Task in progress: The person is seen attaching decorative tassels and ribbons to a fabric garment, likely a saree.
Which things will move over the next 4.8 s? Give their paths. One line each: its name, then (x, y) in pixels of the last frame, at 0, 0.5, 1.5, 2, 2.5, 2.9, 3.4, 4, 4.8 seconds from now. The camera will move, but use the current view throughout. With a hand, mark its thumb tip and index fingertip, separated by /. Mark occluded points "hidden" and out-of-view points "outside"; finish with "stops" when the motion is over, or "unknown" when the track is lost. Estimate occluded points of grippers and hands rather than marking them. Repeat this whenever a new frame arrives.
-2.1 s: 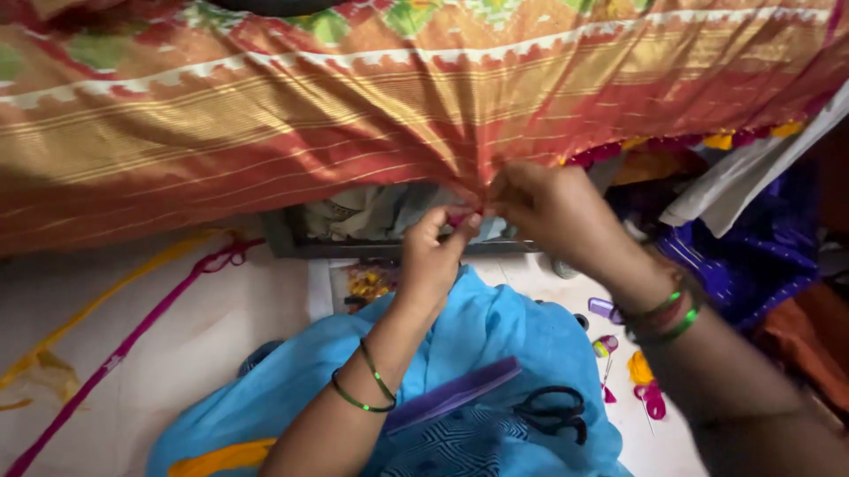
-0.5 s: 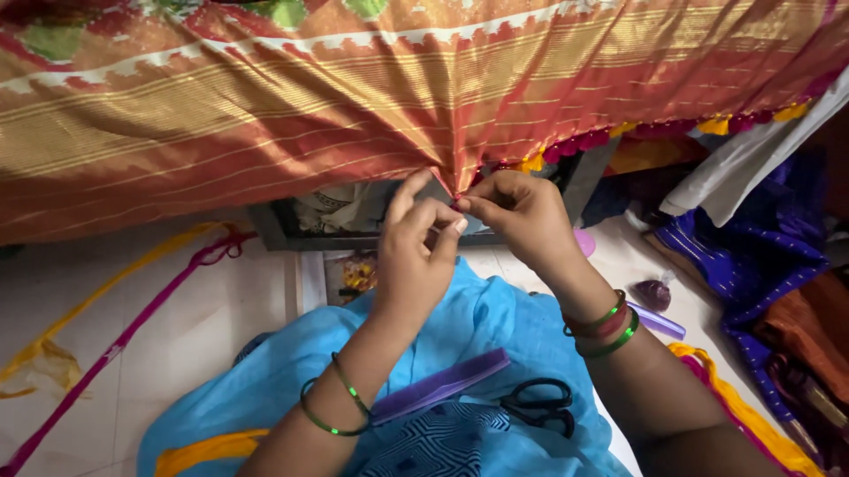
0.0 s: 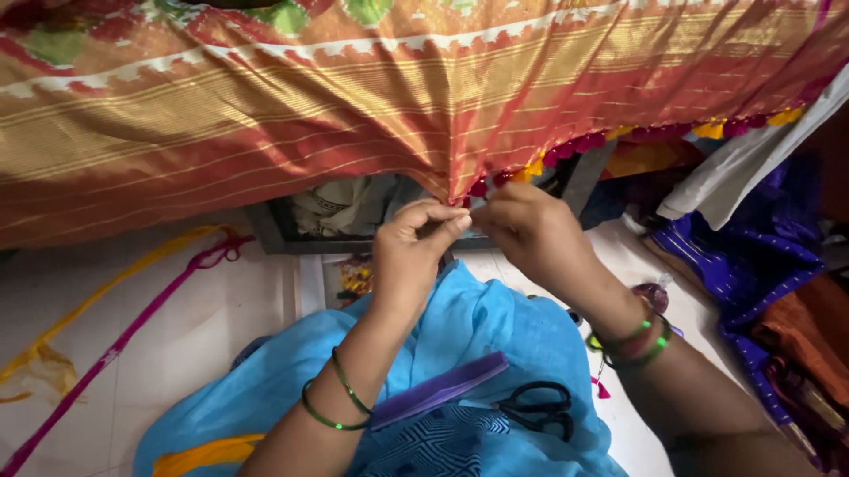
orange and gold saree: (424, 95) (422, 92) (412, 94) (406, 96) (410, 98) (416, 97) stops
magenta tassel: (460, 205) hidden hidden hidden hidden (448, 218) (448, 219) (453, 223) (453, 226)
left hand: (466, 222)/(463, 216) (451, 213)/(450, 213) (434, 213)/(436, 213) (430, 214)/(428, 213) (438, 217)/(432, 216) (448, 238)/(448, 237) (453, 238)/(448, 233) (438, 219)/(438, 209) (435, 218)/(427, 218)
right hand: (485, 225)/(481, 216) (465, 214)/(460, 182) (455, 212)/(447, 181) (446, 216)/(430, 170) (448, 217)/(439, 201) (473, 191)/(471, 187) (465, 225)/(467, 225) (485, 216)/(474, 214) (478, 221)/(482, 214)

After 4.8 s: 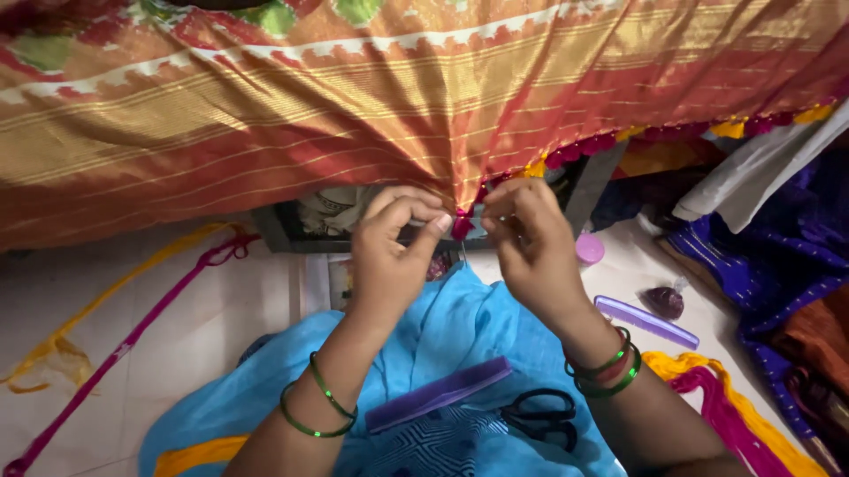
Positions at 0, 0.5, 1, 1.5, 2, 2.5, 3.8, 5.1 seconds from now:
orange and gold saree: (430, 95) (425, 91) (423, 99) (398, 96) (398, 95) (401, 93) (411, 75) (402, 50)
black-handled scissors: (523, 415) (523, 415) (523, 415) (523, 415) (523, 415) (523, 415) (528, 429) (567, 284)
magenta tassel: (462, 225) (464, 223) (454, 226) (445, 230) (452, 226) (459, 223) (456, 205) (441, 179)
left hand: (444, 216)/(436, 216) (446, 206)/(438, 210) (465, 223)/(459, 213) (437, 218)/(446, 214) (454, 220)/(447, 215) (440, 209)/(431, 211) (439, 226)/(438, 219) (405, 174)/(401, 171)
right hand: (488, 220)/(491, 213) (494, 227)/(493, 220) (484, 207)/(483, 196) (459, 220)/(444, 203) (472, 213)/(466, 202) (486, 210)/(491, 206) (553, 441)/(537, 425) (579, 338)/(600, 323)

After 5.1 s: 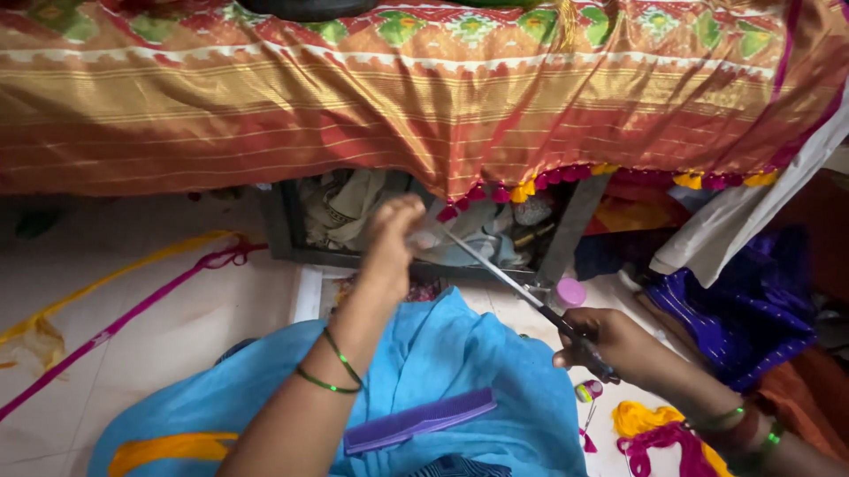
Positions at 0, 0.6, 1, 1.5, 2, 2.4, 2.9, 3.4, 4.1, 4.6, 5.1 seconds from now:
orange and gold saree: (424, 103) (424, 107) (414, 106) (406, 107) (400, 113) (398, 114) (382, 126) (382, 126) (382, 126) (382, 126) (439, 172)
black-handled scissors: (547, 311) (588, 275) (580, 261) (528, 237) (510, 232) (510, 235) (556, 321) (508, 465) stops
magenta tassel: (447, 212) (447, 212) (455, 202) (431, 206) (426, 209) (423, 212) (457, 233) stops
left hand: (412, 204)/(409, 202) (416, 190)/(416, 172) (440, 203)/(449, 207) (432, 220)/(441, 226) (432, 227)/(443, 232) (433, 226)/(443, 233) (391, 255)/(399, 258) (386, 276)/(398, 274) (365, 309)/(366, 308) (383, 279)/(382, 271) (415, 199)/(431, 191)
right hand: (555, 363)/(575, 352) (606, 326)/(614, 302) (587, 310)/(602, 280) (565, 270)/(551, 233) (522, 283)/(538, 243) (520, 284)/(529, 243) (551, 364)/(554, 343) (420, 320)/(414, 307) (382, 313)/(378, 314) (501, 286)/(501, 281) (596, 463)/(612, 456)

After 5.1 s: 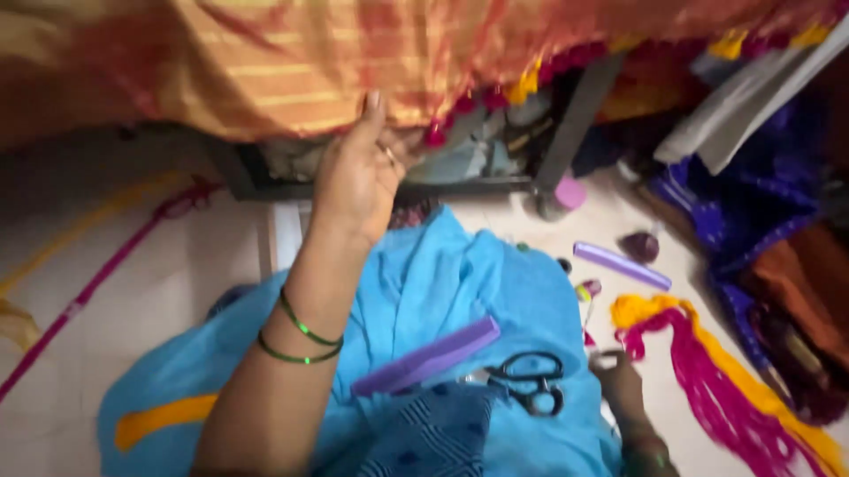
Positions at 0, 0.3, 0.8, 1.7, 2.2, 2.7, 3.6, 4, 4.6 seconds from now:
orange and gold saree: (398, 53) (399, 32) (397, 31) (386, 53) (377, 71) (377, 71) (364, 37) (355, 35) (362, 30)
short yellow thread bundle with needle: (167, 416) (167, 416) (167, 416) (167, 416) (167, 416) (462, 279) (440, 213) (442, 227) (427, 222)
left hand: (374, 99)/(394, 88) (383, 105)/(406, 102) (420, 116)/(414, 90) (392, 378)/(395, 368) (329, 338)/(325, 329) (442, 312)/(429, 320) (423, 189)/(430, 189) (427, 193)/(430, 189) (423, 175)/(439, 195)
right hand: (589, 361)/(604, 354) (595, 324)/(605, 322) (525, 237)/(527, 237) (406, 298)/(407, 289) (381, 329)/(365, 310) (532, 209)/(528, 208) (460, 198)/(449, 197) (460, 195)/(451, 195) (466, 220)/(471, 212)

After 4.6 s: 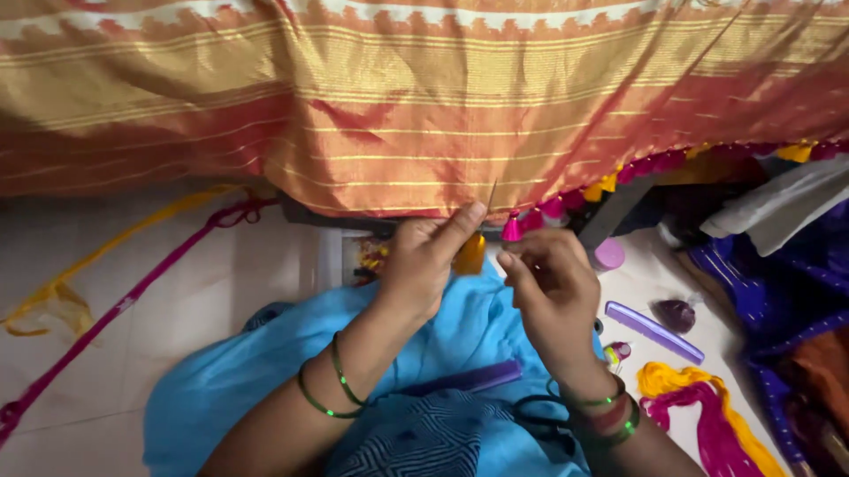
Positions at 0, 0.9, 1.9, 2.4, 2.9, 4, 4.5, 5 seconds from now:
orange and gold saree: (451, 98) (440, 90) (442, 95) (451, 97) (445, 98) (444, 95) (445, 140) (457, 138)
black-handled scissors: (533, 413) (533, 413) (533, 413) (533, 413) (533, 413) (533, 413) (533, 413) (539, 433)
short yellow thread bundle with needle: (470, 254) (468, 251) (470, 250) (479, 251) (471, 237) (470, 231) (475, 237) (460, 233)
left hand: (471, 211)/(483, 230) (473, 204)/(489, 208) (470, 207)/(485, 213) (475, 212)/(482, 238) (476, 194)/(493, 178) (467, 226)/(483, 230) (486, 201)/(482, 189) (481, 192)/(486, 178)
right hand: (506, 257)/(512, 250) (508, 205)/(523, 204) (527, 180)/(537, 180) (521, 198)/(536, 197) (536, 156)/(549, 156) (514, 205)/(480, 213) (483, 242)/(474, 240) (577, 456)/(567, 425)

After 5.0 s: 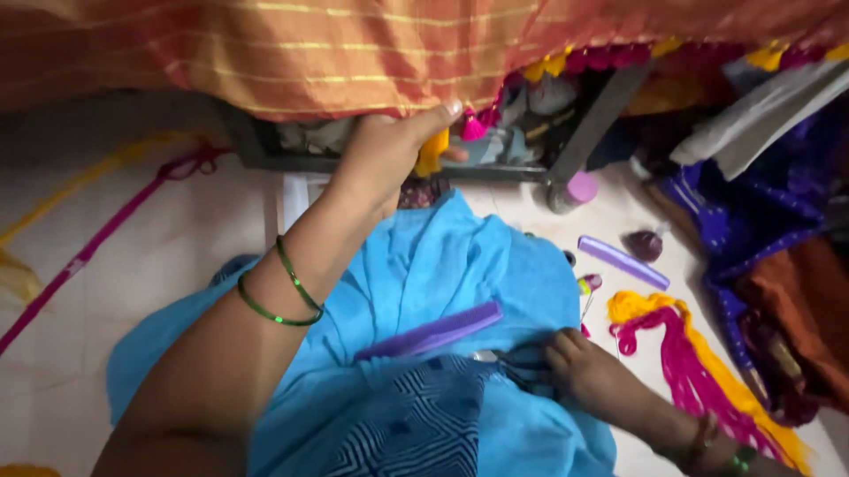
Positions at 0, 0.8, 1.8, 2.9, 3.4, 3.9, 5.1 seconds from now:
orange and gold saree: (424, 46) (430, 11) outside (464, 37) stops
black-handled scissors: (520, 367) (604, 395) (674, 234) (609, 473) (609, 470) (598, 452) (594, 440)
short yellow thread bundle with needle: (431, 151) (396, 151) (385, 163) (455, 147) stops
small box of thread scraps: (418, 195) (418, 195) (418, 195) (418, 195) (418, 195) (399, 206) (400, 208)
left hand: (454, 108)/(459, 94) (496, 69)/(480, 55) (482, 108)/(469, 108) (433, 258)/(438, 249) (443, 266)/(439, 261) (465, 242)/(468, 238) (445, 244)/(444, 236)
right hand: (556, 386)/(547, 359) (614, 436)/(611, 416) (669, 240)/(678, 227) outside/(601, 448) (618, 474)/(584, 437) (595, 455)/(571, 419) (588, 445)/(565, 411)

